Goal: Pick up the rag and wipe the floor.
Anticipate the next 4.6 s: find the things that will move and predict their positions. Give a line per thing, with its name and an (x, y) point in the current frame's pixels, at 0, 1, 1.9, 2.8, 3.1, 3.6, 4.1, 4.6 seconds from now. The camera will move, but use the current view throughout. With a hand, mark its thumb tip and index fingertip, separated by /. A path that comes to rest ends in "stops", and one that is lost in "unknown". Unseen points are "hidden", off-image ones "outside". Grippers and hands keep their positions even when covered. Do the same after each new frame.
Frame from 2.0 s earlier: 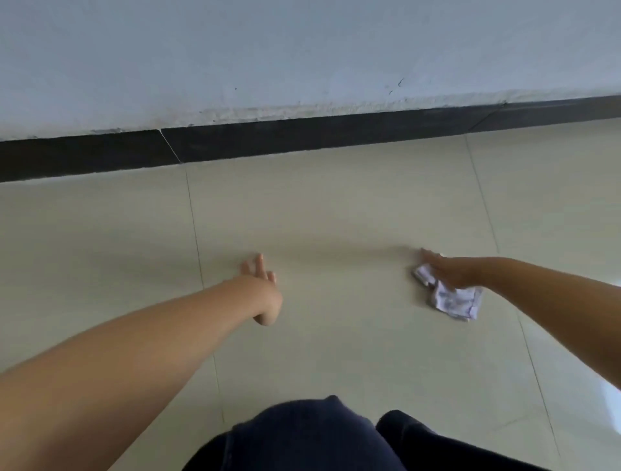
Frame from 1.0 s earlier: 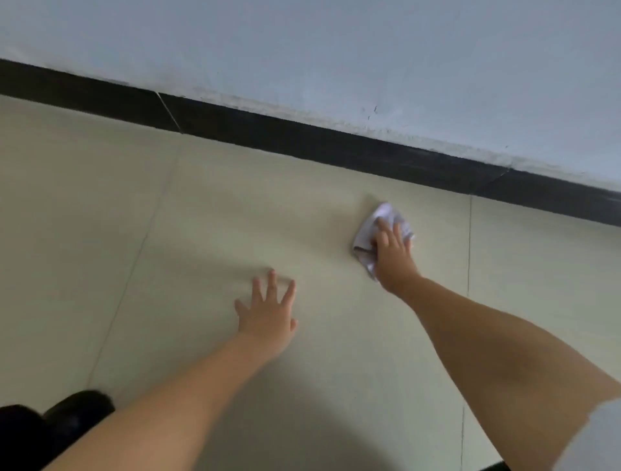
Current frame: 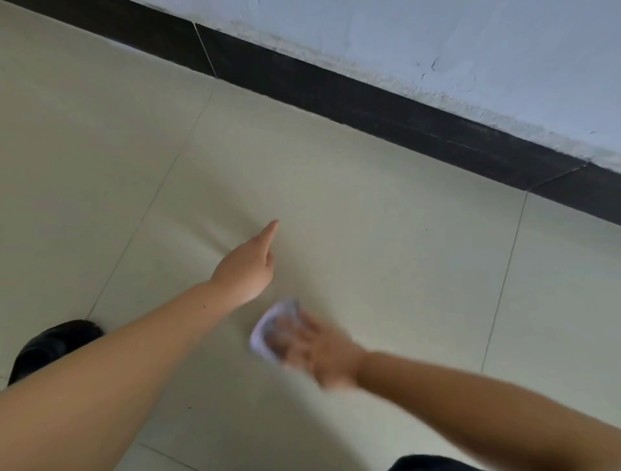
small pale lavender rag: (278, 331) (367, 297) (548, 262) (313, 359) (577, 436) (388, 361) (460, 319) outside
left hand: (267, 249)/(275, 217) (334, 289)/(345, 249) (339, 309)/(349, 269) (340, 312)/(365, 280) (340, 313)/(363, 284) (346, 325)/(363, 293) (356, 326)/(366, 292) (400, 323)/(395, 259)
right hand: (307, 354)/(278, 332) (392, 321)/(360, 303) (510, 265)/(538, 245) (318, 411)/(303, 368) (538, 437)/(575, 414) (379, 399)/(376, 356) (422, 337)/(430, 307) (595, 285)/outside

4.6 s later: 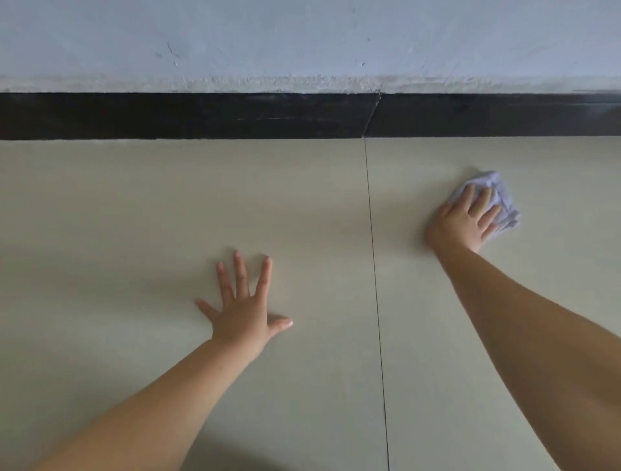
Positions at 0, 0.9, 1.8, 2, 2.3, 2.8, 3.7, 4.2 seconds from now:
small pale lavender rag: (483, 204) (478, 191) (428, 258) (405, 317) (418, 232) (405, 366) (541, 307) (414, 213)
left hand: (294, 316)/(265, 255) (279, 315)/(266, 256) (334, 269)/(323, 199) (333, 270)/(322, 198) (328, 271)/(321, 199) (400, 244)/(396, 205) (383, 250)/(382, 206) (398, 278)/(357, 211)
right hand: (453, 202)/(473, 183) (445, 204)/(459, 182) (398, 285)/(412, 243) (383, 362)/(382, 322) (395, 267)/(391, 237) (399, 419)/(384, 379) (527, 334)/(518, 296) (419, 249)/(403, 226)

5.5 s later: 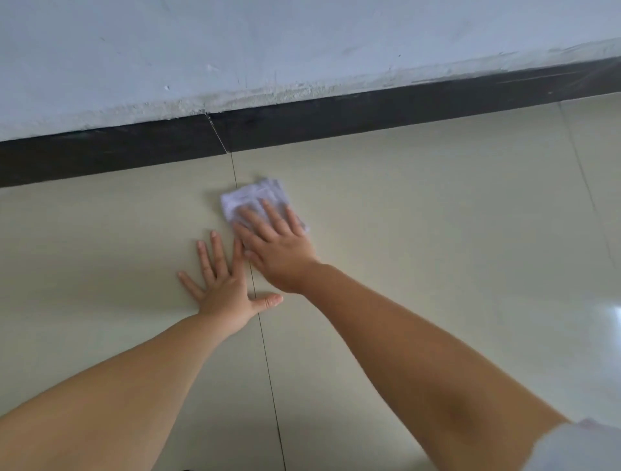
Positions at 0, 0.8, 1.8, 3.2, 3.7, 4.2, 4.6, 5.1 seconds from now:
small pale lavender rag: (259, 209) (274, 354) (500, 292) (415, 215) (364, 201) (573, 162) (410, 253) (433, 277)
left hand: (286, 294)/(236, 234) (261, 263)/(238, 231) (262, 263)/(238, 229) (350, 338)/(330, 291) (396, 320)/(379, 288) (393, 316)/(381, 274) (379, 300)/(352, 272) (384, 294)/(355, 272)
right hand: (253, 244)/(241, 214) (297, 394)/(272, 369) (461, 294)/(481, 272) (405, 243)/(393, 210) (354, 232)/(343, 200) (535, 167)/(549, 145) (424, 292)/(400, 267) (430, 319)/(415, 285)

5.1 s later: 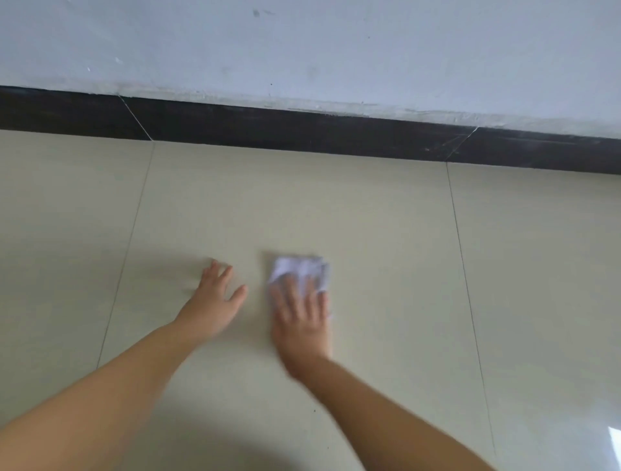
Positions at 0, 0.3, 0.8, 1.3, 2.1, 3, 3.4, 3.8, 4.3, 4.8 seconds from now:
small pale lavender rag: (299, 283) (375, 275) (215, 359) (549, 350) (515, 315) (442, 230) (445, 198) (560, 216) (480, 194) (356, 302)
left hand: (244, 284)/(230, 263) (239, 287)/(229, 265) (240, 287)/(228, 264) (344, 306)/(341, 275) (371, 286)/(361, 256) (417, 299)/(388, 235) (417, 297)/(391, 237) (417, 320)/(385, 253) (414, 302)/(387, 239) (364, 258)/(363, 236)
right hand: (283, 320)/(283, 287) (355, 311)/(355, 281) (227, 407)/(210, 378) (508, 346)/(530, 328) (475, 330)/(487, 305) (440, 260)/(431, 237) (422, 211)/(425, 193) (532, 217)/(539, 203) (468, 211)/(467, 186) (352, 351)/(338, 316)

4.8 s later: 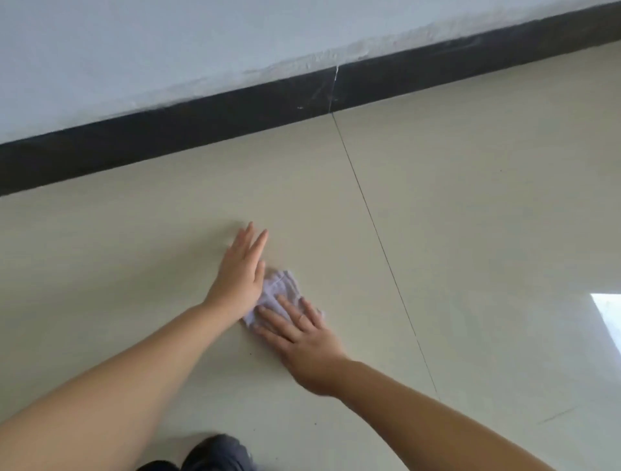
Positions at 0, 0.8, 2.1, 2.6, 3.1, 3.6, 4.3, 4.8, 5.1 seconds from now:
small pale lavender rag: (275, 301) (253, 318) hidden hidden hidden hidden hidden hidden hidden
left hand: (263, 257)/(262, 229) (206, 303)/(214, 273) unknown
right hand: (282, 354)/(259, 324) (289, 351)/(239, 337) unknown

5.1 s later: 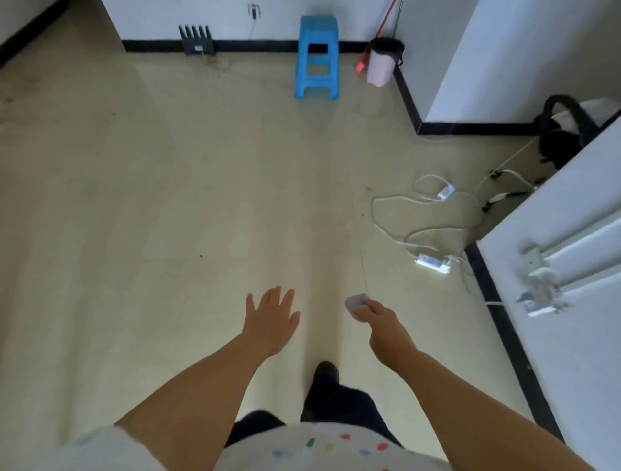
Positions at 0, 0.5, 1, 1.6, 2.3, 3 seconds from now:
small pale lavender rag: (358, 307) (358, 167) (365, 94) (353, 37) outside (323, 27)
left hand: (296, 307)/(291, 283) (314, 174)/(308, 165) (335, 81)/(331, 77) (322, 29)/(317, 28) outside (313, 36)/(311, 35)
right hand: (381, 331)/(348, 312) (375, 183)/(353, 174) (377, 101)/(362, 97) (364, 38)/(350, 40) outside (322, 32)/(320, 32)

